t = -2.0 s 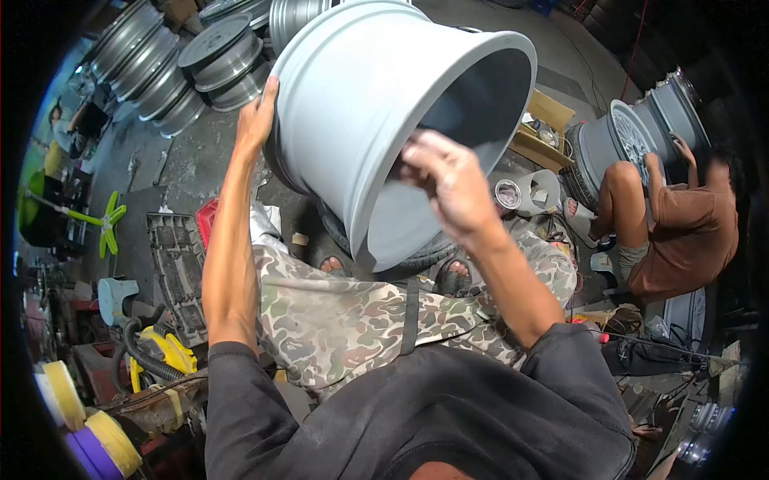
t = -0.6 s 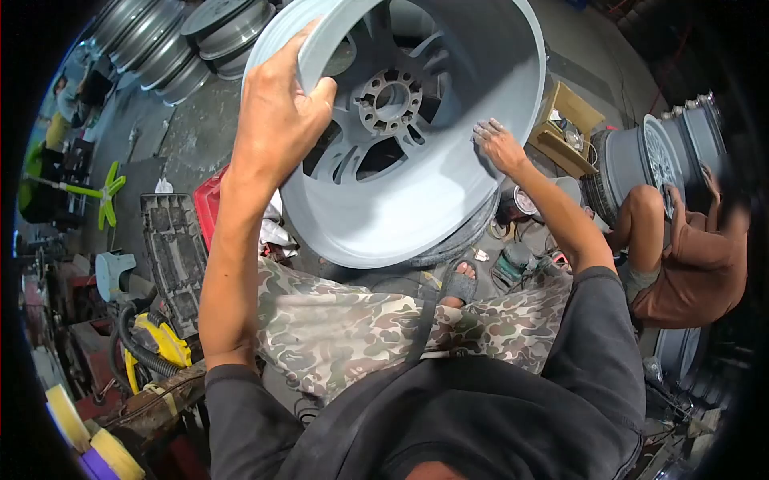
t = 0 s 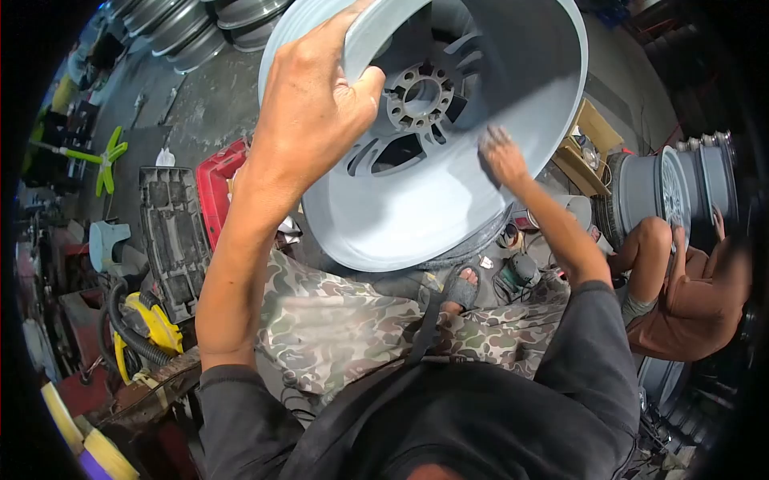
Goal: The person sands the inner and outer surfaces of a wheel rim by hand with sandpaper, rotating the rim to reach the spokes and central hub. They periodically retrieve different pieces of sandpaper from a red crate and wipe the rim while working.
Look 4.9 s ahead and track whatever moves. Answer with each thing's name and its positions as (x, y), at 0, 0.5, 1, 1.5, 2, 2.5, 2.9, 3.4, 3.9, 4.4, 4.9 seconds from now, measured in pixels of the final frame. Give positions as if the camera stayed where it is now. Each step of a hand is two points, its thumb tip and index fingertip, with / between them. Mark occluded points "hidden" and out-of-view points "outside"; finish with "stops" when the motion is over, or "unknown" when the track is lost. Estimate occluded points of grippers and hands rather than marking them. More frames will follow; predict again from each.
grey primed wheel rim: (421, 118) (423, 118) (422, 122) (420, 133) (430, 134) (435, 143) (443, 151) (441, 126) (437, 125) (448, 126) (431, 126)
purple sandpaper piece: (490, 139) (455, 157) (376, 191) (484, 145) (353, 189) (497, 188) (481, 222) (508, 193) (475, 222) (401, 262) (451, 222)
left hand: (369, 69)/(377, 8) (374, 80)/(388, 13) (389, 87)/(380, 55) (396, 102)/(401, 48) (379, 88)/(397, 15) (425, 105)/(408, 43) (392, 78)/(398, 40) (270, 88)/(273, 104) (273, 105)/(290, 114) (285, 65)/(294, 97) (281, 39)/(275, 65)
right hand: (484, 151)/(480, 141) (457, 168)/(447, 164) (376, 196)/(367, 191) (479, 163)/(476, 154) (353, 197)/(337, 183) (500, 203)/(495, 184) (491, 237)/(481, 224) (506, 210)/(505, 191) (482, 228)/(475, 213) (404, 273)/(396, 256) (456, 231)/(444, 222)

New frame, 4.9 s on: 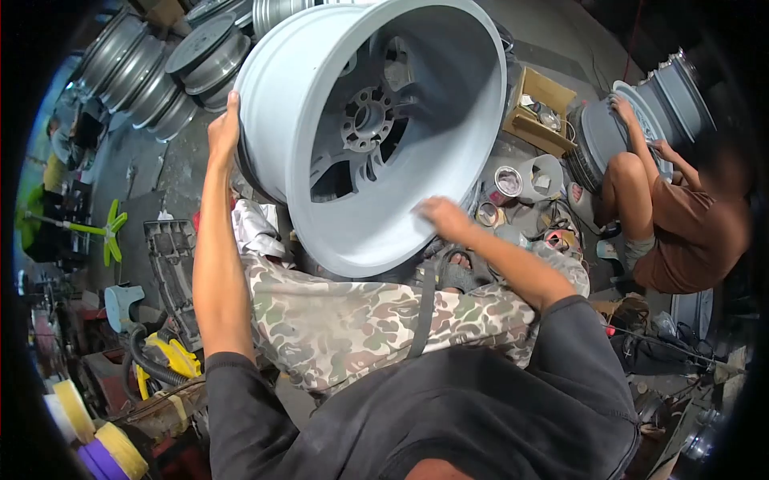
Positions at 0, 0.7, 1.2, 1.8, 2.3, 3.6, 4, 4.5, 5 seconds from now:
grey primed wheel rim: (375, 130) (361, 112) (349, 106) (348, 104) (342, 103) (379, 128) stops
purple sandpaper piece: (422, 210) (435, 174) (338, 210) (391, 191) (386, 194) (354, 203) (416, 165) (401, 171) (382, 179)
left hand: (236, 91)/(239, 114) (325, 115)/(320, 57) (306, 109)/(301, 55) (321, 124)/(325, 58) (322, 103)/(315, 52) (243, 123)/(261, 146) (244, 121)/(259, 139) stops
right hand: (429, 217)/(416, 212) (437, 183)/(426, 180) (348, 217)/(336, 211) (392, 201)/(385, 196) (383, 196)/(380, 194) (339, 208)/(332, 204) (414, 179)/(407, 175) (402, 180)/(396, 175) (376, 187)/(370, 184)

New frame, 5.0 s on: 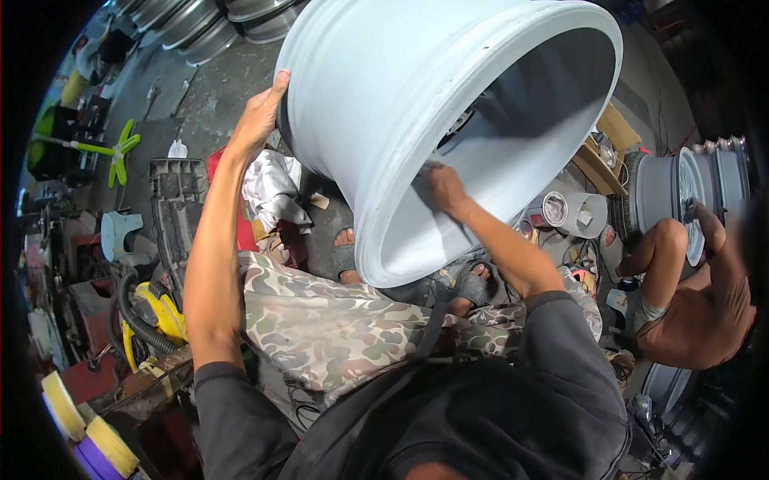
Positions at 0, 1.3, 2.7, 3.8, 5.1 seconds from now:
grey primed wheel rim: (445, 118) (448, 120) (447, 120) (454, 121) (427, 103)
purple sandpaper piece: (429, 170) (433, 187) (442, 240) (509, 178) (476, 139)
left hand: (282, 73)/(299, 91) (286, 103)/(306, 121) (284, 110)/(311, 117) (292, 43)/(281, 49) (369, 76)/(372, 10)
right hand: (420, 177)/(415, 172) (430, 192)/(426, 189) (455, 251)/(444, 237) (506, 193)/(498, 180) (473, 150)/(474, 150)

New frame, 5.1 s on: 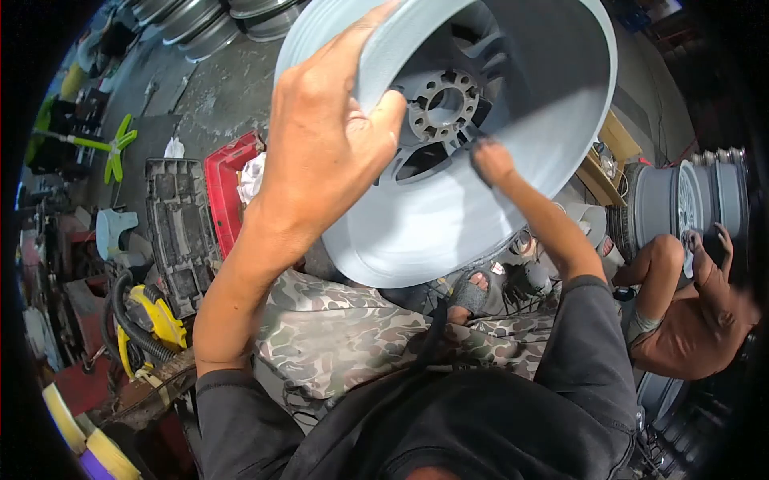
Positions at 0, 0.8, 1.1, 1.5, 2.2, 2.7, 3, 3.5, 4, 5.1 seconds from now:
grey primed wheel rim: (445, 122) (445, 129) (447, 134) (448, 141) (453, 149) (454, 166) (443, 173) (435, 172) (445, 178) (440, 197)
purple sandpaper piece: (478, 148) (416, 191) (443, 194) (474, 167) (458, 193) (537, 156) (426, 225) (462, 220) (538, 181) (415, 269)
left hand: (384, 89)/(390, 17) (386, 99)/(403, 21) (392, 111)/(412, 29) (407, 132)/(399, 75) (413, 143)/(430, 49) (412, 145)/(414, 82) (403, 128)/(397, 92) (380, 100)/(378, 61) (394, 119)/(399, 73) (402, 124)/(400, 69)
right hand: (475, 158)/(476, 158) (422, 189)/(415, 184) (450, 196)/(436, 188) (470, 177)/(467, 173) (461, 201)/(454, 192) (536, 177)/(529, 161) (438, 238)/(424, 225) (469, 220)/(465, 213) (541, 195)/(531, 175) (422, 280)/(414, 265)

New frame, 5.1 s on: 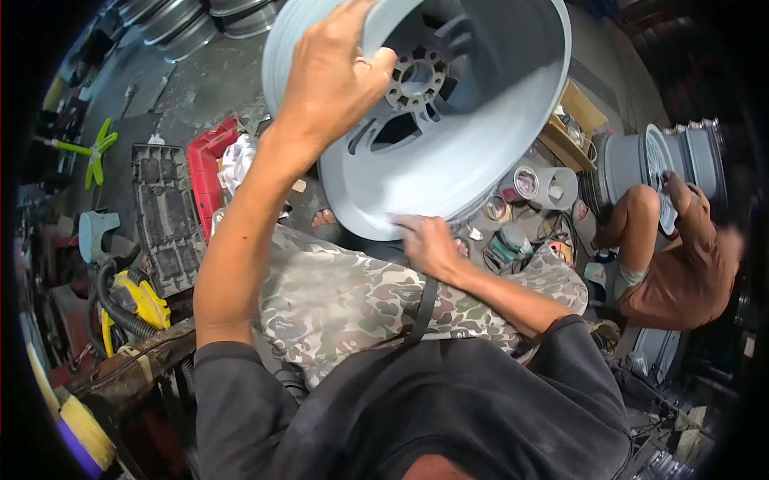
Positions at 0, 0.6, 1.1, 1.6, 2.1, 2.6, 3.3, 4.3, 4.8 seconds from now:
grey primed wheel rim: (417, 101) (416, 103) (413, 101) (413, 92) (421, 85) (427, 97) stops
purple sandpaper piece: (398, 221) (500, 165) (470, 174) (426, 184) (382, 186) (388, 175) (426, 194) (403, 187) (433, 159)
left hand: (385, 44)/(383, 10) (385, 55)/(385, 24) (402, 76)/(409, 7) (399, 68)/outside (417, 64)/(410, 11) (281, 71)/(276, 93) (274, 70)/(287, 97) (294, 11)/(311, 31) (300, 9)/(311, 28)
right hand: (405, 231)/(396, 218) (505, 179)/(495, 161) (474, 186)/(465, 170) (431, 194)/(418, 178) (393, 196)/(378, 185) (385, 180)/(378, 173) (432, 201)/(425, 193) (411, 189)/(407, 183) (431, 168)/(428, 165)

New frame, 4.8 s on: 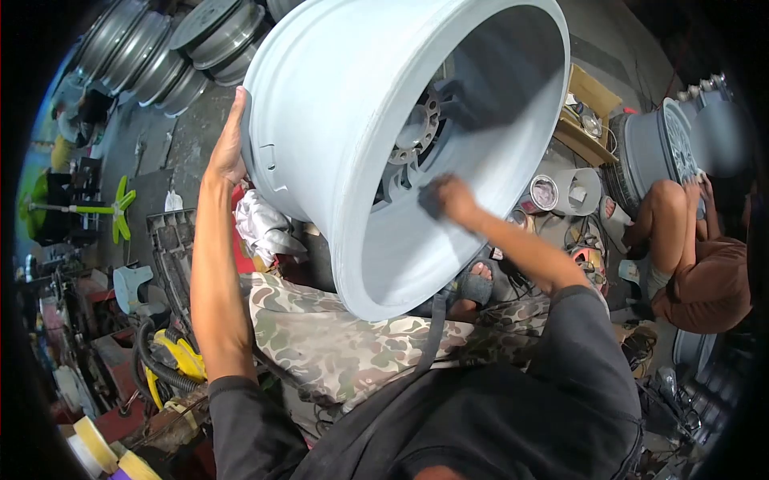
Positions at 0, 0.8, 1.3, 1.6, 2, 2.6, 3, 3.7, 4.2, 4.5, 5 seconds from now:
purple sandpaper piece: (437, 187) (423, 182) (420, 185) (397, 215) (419, 196) (446, 159) (473, 113) (493, 118) (404, 227) (487, 116) (470, 138)
left hand: (242, 85)/(269, 89) (246, 88)/(268, 91) (243, 89)/(264, 93) (248, 89)/(265, 106) (247, 89)/(259, 115) (241, 89)/(251, 105) (243, 89)/(257, 105) (245, 88)/(260, 104) (250, 92)/(262, 115) (248, 91)/(261, 113) (249, 89)/(261, 108)
right hand: (436, 197)/(433, 194) (422, 197)/(420, 192) (416, 198)/(412, 195) (402, 218)/(394, 211) (421, 208)/(417, 204) (446, 169)/(444, 166) (471, 130)/(471, 128) (493, 135)/(491, 130) (414, 235)/(403, 226) (480, 130)/(478, 121) (466, 156)/(463, 149)

